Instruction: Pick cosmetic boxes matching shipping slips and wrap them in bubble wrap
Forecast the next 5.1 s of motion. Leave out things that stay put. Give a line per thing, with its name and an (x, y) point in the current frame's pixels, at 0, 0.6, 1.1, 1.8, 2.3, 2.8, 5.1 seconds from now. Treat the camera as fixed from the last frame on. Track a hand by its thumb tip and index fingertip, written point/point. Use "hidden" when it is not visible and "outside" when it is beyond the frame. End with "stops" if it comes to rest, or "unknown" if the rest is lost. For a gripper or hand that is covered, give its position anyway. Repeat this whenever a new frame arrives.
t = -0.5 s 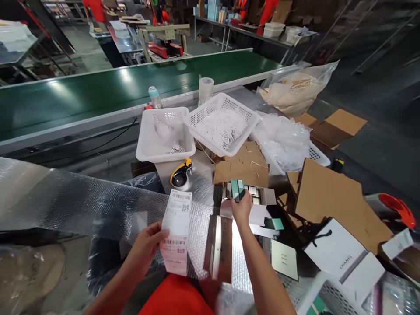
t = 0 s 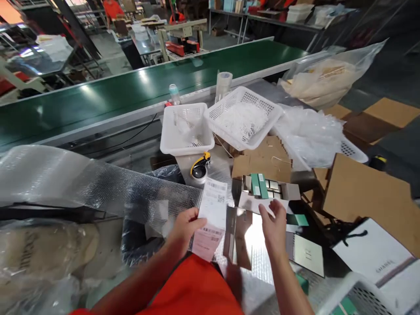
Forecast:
white shipping slip strip: (211, 218) (247, 236) (252, 242) (254, 244) (255, 243) (253, 244) (245, 247)
left hand: (208, 220)/(208, 219) (236, 254)/(233, 248) (238, 258)/(235, 255) (239, 261)/(233, 256) (240, 259)/(232, 255) (239, 259)/(233, 256) (240, 245)/(233, 238)
right hand: (260, 202)/(269, 197) (246, 257)/(243, 241) (249, 261)/(246, 242) (249, 264)/(245, 249) stops

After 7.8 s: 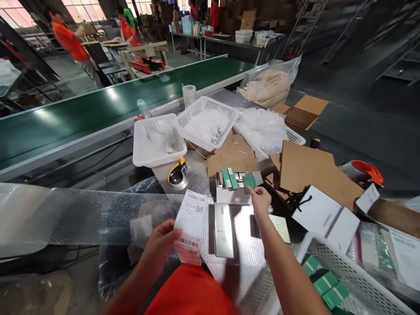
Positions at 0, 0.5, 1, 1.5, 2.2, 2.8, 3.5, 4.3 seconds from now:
white shipping slip strip: (191, 226) (186, 221) (207, 219) (211, 227) (221, 239) (216, 238) (217, 235) (211, 235)
small green cosmetic box: (249, 182) (237, 174) stops
small green cosmetic box: (273, 255) (273, 255) (273, 255) (273, 255) (273, 255) (272, 262) (268, 277) (260, 268)
left hand: (184, 229)/(180, 232) (181, 224)/(178, 226) (200, 229)/(198, 229) (202, 244)/(199, 241) (210, 252)/(205, 251) (209, 245)/(205, 243) (209, 244)/(207, 242) (204, 240)/(203, 239)
right hand: (248, 184)/(256, 193) (237, 180)/(241, 179) (217, 232)/(215, 238) (219, 244)/(219, 253) (225, 256)/(224, 267) (263, 251)/(265, 245) (274, 274)/(266, 259) (271, 269)/(263, 254)

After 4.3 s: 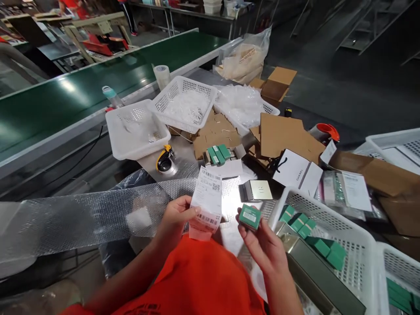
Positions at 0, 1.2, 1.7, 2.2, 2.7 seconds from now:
white shipping slip strip: (206, 202) (183, 193) (198, 198) (289, 271) outside
small green cosmetic box: (250, 216) (232, 147) (230, 140) hidden hidden
left hand: (200, 207)/(199, 207) (178, 195)/(177, 200) (193, 195)/(191, 198) (300, 210)/(273, 197) unknown
right hand: (259, 217)/(252, 209) (231, 143)/(234, 142) (209, 231)/(196, 209) unknown

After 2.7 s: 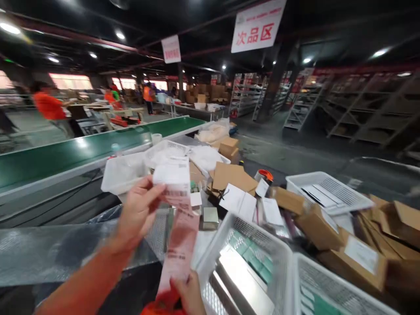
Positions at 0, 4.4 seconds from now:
white shipping slip strip: (178, 219) (163, 191)
white plastic basket of green and silver boxes: (244, 273) (246, 282)
left hand: (171, 185)/(166, 182) (200, 280)/(204, 267)

